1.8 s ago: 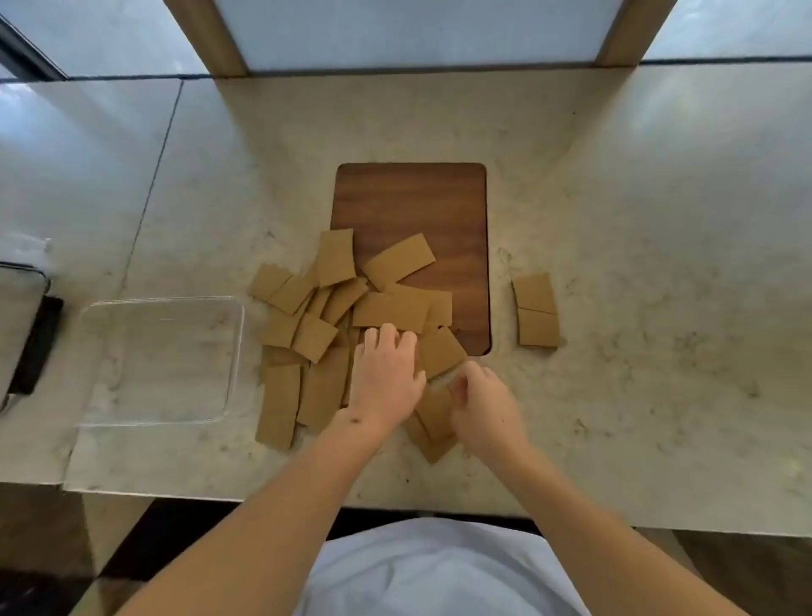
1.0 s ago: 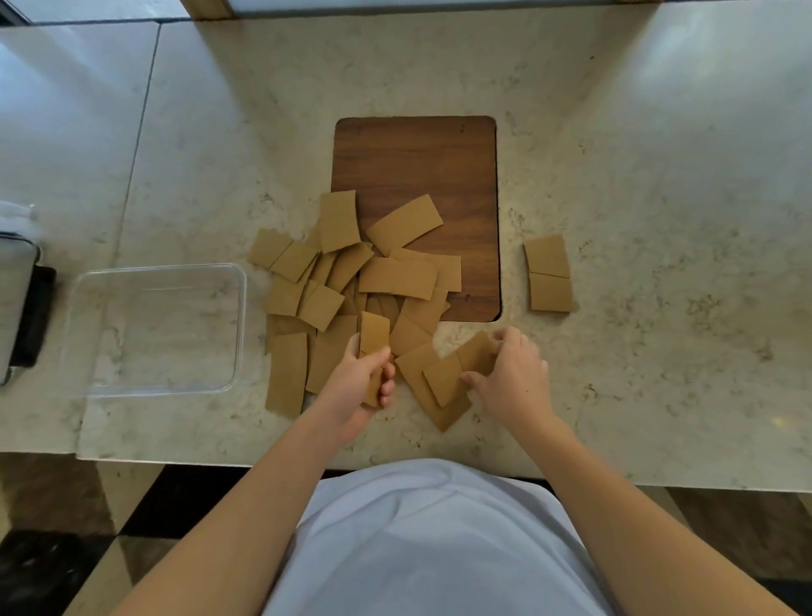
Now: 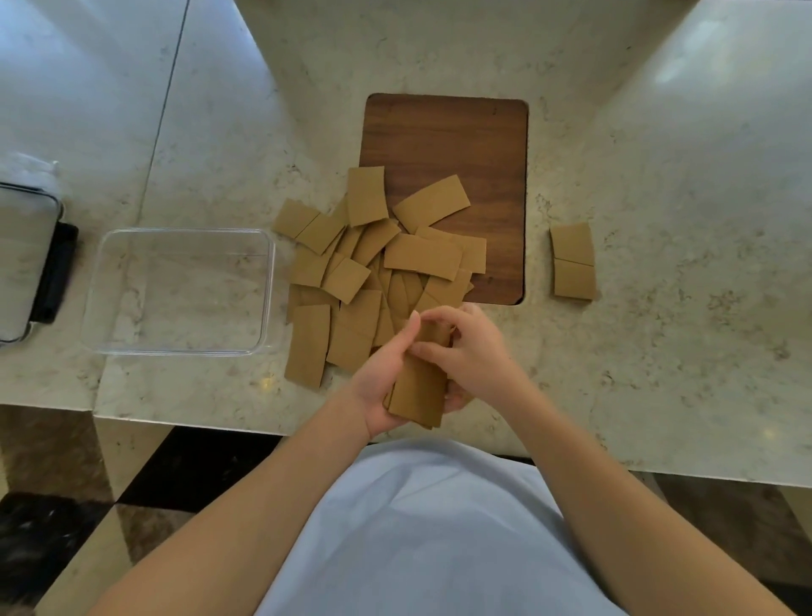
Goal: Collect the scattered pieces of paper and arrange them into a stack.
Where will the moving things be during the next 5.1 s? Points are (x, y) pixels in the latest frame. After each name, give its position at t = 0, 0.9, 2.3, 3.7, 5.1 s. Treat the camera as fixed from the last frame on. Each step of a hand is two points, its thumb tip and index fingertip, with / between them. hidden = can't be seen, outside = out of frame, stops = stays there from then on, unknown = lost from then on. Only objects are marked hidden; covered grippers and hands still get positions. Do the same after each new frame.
stack of brown paper sleeves: (417, 385) (396, 386) (378, 331) (383, 319) (403, 314)
brown paper sleeve: (451, 371) (433, 363) hidden hidden hidden
brown paper sleeve: (422, 255) (422, 255) (429, 232) hidden hidden
left hand: (424, 314)/(467, 335) (386, 315)/(423, 329) (378, 282)/(394, 282) (352, 259)/(395, 270) (414, 257)/(442, 262)
right hand: (411, 340)/(414, 316) (428, 348)/(420, 361) (444, 236)/(447, 236) (454, 269)/(464, 282) (420, 259)/(425, 238)

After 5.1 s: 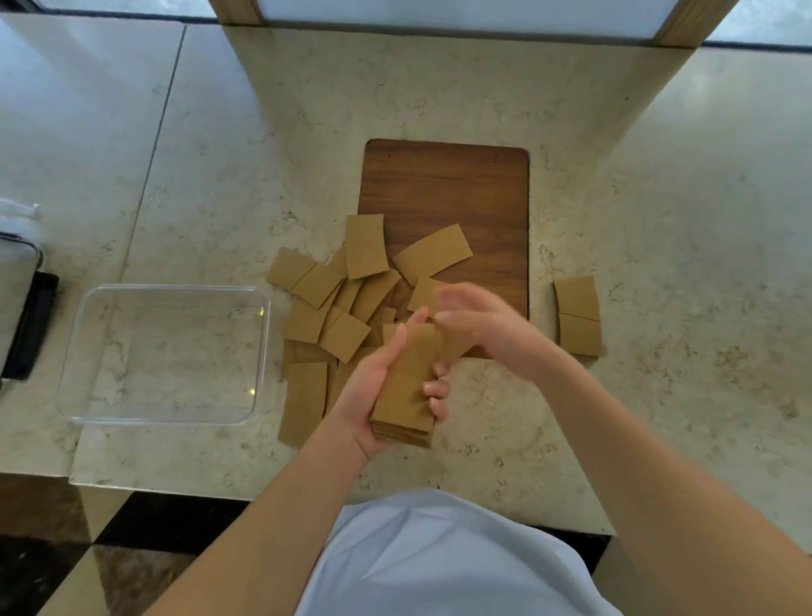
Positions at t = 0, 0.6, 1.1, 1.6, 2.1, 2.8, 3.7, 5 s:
stack of brown paper sleeves: (407, 386) (397, 394) (402, 438) (403, 418) (397, 419) (397, 374) (384, 406) (325, 444)
brown paper sleeve: (434, 297) (449, 313) (441, 401) hidden hidden hidden hidden hidden
brown paper sleeve: hidden (436, 337) (436, 337) (435, 325) (458, 328) (388, 363) hidden hidden
brown paper sleeve: (433, 253) (433, 253) (433, 253) (433, 253) (433, 253) (429, 254) (398, 390) hidden
left hand: (419, 327)/(447, 327) (399, 332)/(417, 350) (439, 410)/(457, 382) (425, 346)/(443, 356) (405, 373)/(425, 367) (406, 332)/(405, 319) (360, 345)/(411, 356) (307, 390)/(334, 373)
right hand: (425, 326)/(428, 297) (456, 333)/(461, 316) (449, 384)/(451, 375) (440, 328)/(462, 306) (458, 328)/(456, 328) (433, 283)/(440, 259) (425, 384)/(396, 369) (337, 337)/(351, 349)

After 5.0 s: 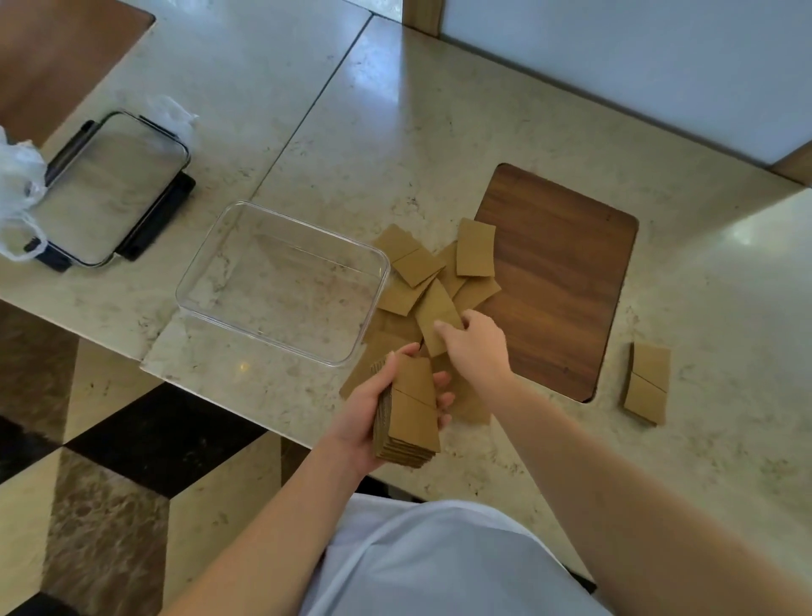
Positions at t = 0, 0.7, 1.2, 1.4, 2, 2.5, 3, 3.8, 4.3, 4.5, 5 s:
stack of brown paper sleeves: (407, 410) (409, 427) (362, 437) (370, 442) (345, 468) (328, 496) (386, 440) (388, 420) (421, 419) (431, 422) (446, 397)
brown paper sleeve: (438, 318) (415, 427) hidden hidden hidden hidden hidden hidden hidden hidden hidden
brown paper sleeve: hidden (443, 360) (426, 369) (438, 384) (348, 461) hidden hidden hidden hidden hidden hidden
brown paper sleeve: (368, 365) (368, 365) (368, 365) (368, 365) (368, 365) (376, 381) (393, 427) hidden hidden hidden hidden
brown paper sleeve: hidden hidden hidden hidden (479, 366) (479, 366) (479, 366) (474, 379) (535, 398) (554, 413) (508, 424)
brown paper sleeve: hidden hidden hidden hidden hidden hidden hidden hidden (489, 369) (500, 372) (459, 366)
left hand: (411, 355)/(430, 351) (429, 386)/(430, 360) (380, 396)/(392, 382) (387, 394)/(399, 383) (370, 439)/(389, 427) (355, 487)/(368, 443) (402, 391)/(432, 402) (411, 387)/(416, 373) (446, 391)/(448, 376) (460, 395)/(458, 382) (453, 354)/(461, 356)
right hand: (436, 320)/(445, 336) (420, 413)/(435, 449) (422, 381)/(454, 344) (438, 377)/(461, 357) (356, 413)/(371, 375) (381, 370)/(400, 348) (395, 393)/(394, 371) (467, 374)/(490, 382) (552, 385)/(537, 397) (567, 398)/(554, 409) (515, 419)/(504, 416)

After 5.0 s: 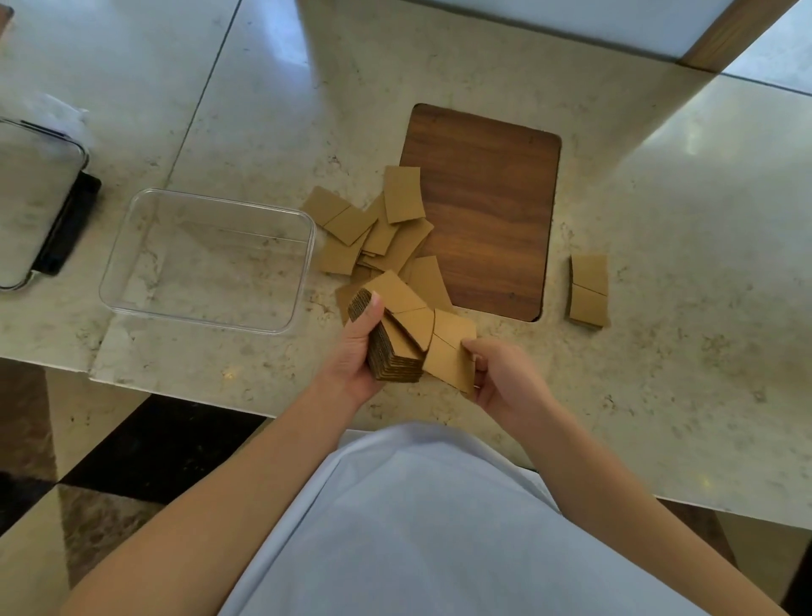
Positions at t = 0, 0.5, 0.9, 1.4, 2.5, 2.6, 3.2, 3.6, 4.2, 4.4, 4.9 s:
stack of brown paper sleeves: (393, 340) (382, 336) (385, 385) (331, 418) (369, 352) (367, 348) (388, 349) (391, 355) (410, 357) (404, 366) (388, 364)
brown paper sleeve: (450, 351) (477, 355) (395, 361) hidden hidden hidden hidden hidden hidden hidden hidden
brown paper sleeve: (400, 309) (379, 323) hidden hidden hidden hidden hidden hidden hidden hidden hidden
brown paper sleeve: (386, 302) (386, 302) (386, 302) (380, 322) (382, 347) hidden hidden hidden hidden hidden hidden
left hand: (387, 296)/(404, 301) (391, 309)/(384, 284) (401, 355)/(410, 345) (350, 383)/(366, 367) (384, 317)/(400, 302) (379, 311)/(392, 300) (412, 315)/(412, 299) (395, 308)/(406, 304) (433, 322)/(424, 304) (415, 332)/(417, 309) (400, 331)/(392, 312)
right hand: (461, 346)/(452, 347) (486, 351)/(480, 353) (386, 338)/(420, 335) (365, 332)/(395, 292) (412, 297)/(448, 281) (420, 295)/(450, 280) (405, 339)/(409, 347) (444, 347)/(472, 325) (424, 347)/(421, 345) (450, 323)/(444, 322) (469, 340)/(472, 353)

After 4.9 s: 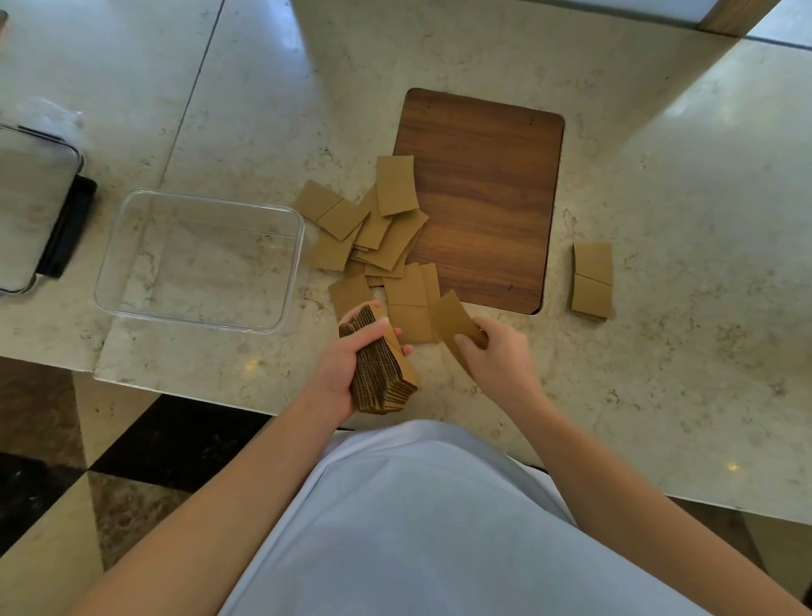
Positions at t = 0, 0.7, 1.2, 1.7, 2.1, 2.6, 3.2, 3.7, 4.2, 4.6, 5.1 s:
stack of brown paper sleeves: (379, 362) (354, 358) (355, 349) (354, 346) (348, 348) (352, 339) (341, 362) (312, 370) (356, 363) (378, 361) (505, 289)
brown paper sleeve: (407, 304) (405, 289) (429, 306) (403, 316) (366, 330) hidden hidden hidden hidden hidden hidden
brown paper sleeve: (431, 286) (431, 286) (431, 286) (431, 286) (431, 286) (423, 294) (363, 344) hidden hidden hidden hidden
brown paper sleeve: (350, 295) (350, 295) (350, 295) (350, 295) (350, 295) (350, 295) (350, 295) (353, 297) (387, 346) hidden hidden
left hand: (390, 328)/(384, 308) (364, 331)/(364, 301) (362, 321)/(369, 299) (367, 319)/(374, 316) (357, 309)/(373, 294) (359, 307)/(377, 314) (354, 324)/(375, 331) (319, 335)/(339, 335) (363, 327)/(384, 340) (392, 329)/(405, 340) (504, 323)/(488, 272)
right hand: (463, 336)/(467, 349) (388, 304)/(430, 289) (444, 292)/(448, 299) (411, 300)/(415, 307) (364, 304)/(398, 325) (429, 275)/(449, 275) (353, 325)/(375, 338) (342, 311)/(375, 293) (375, 327)/(384, 330) (380, 334)/(375, 346) (494, 318)/(510, 281)

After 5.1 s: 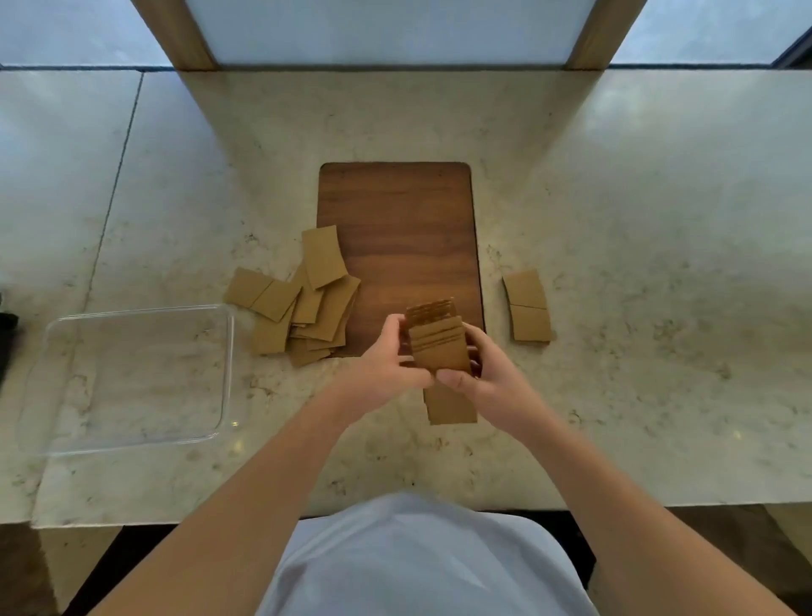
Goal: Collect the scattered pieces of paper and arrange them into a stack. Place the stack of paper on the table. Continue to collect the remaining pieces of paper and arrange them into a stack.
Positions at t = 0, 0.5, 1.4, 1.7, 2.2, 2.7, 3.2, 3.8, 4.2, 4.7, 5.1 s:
stack of brown paper sleeves: (438, 340) (451, 372) (453, 372) (455, 367) (528, 317) (537, 298) (542, 297) (516, 293) stops
brown paper sleeve: (324, 257) (324, 257) (324, 257) (324, 257) (324, 257) (324, 257) (324, 257) (321, 253) (323, 247) (295, 346) (288, 388)
left hand: (444, 374)/(422, 325) (442, 406)/(436, 333) (449, 414)/(438, 349) (465, 400)/(454, 347) (530, 310)/(530, 323) (541, 280)/(510, 295) (530, 274)/(492, 284) (297, 355)/(296, 351) (284, 333)/(291, 336) (274, 323)/(291, 311) (273, 344)/(291, 347)
right hand: (434, 371)/(444, 330) (445, 405)/(451, 341) (442, 408)/(463, 334) (448, 403)/(465, 335) (503, 322)/(515, 319) (527, 303)/(533, 300) (533, 287)/(568, 278) (310, 259)/(348, 251) (317, 252)/(331, 254) (264, 303)/(276, 312) (253, 310)/(279, 265)

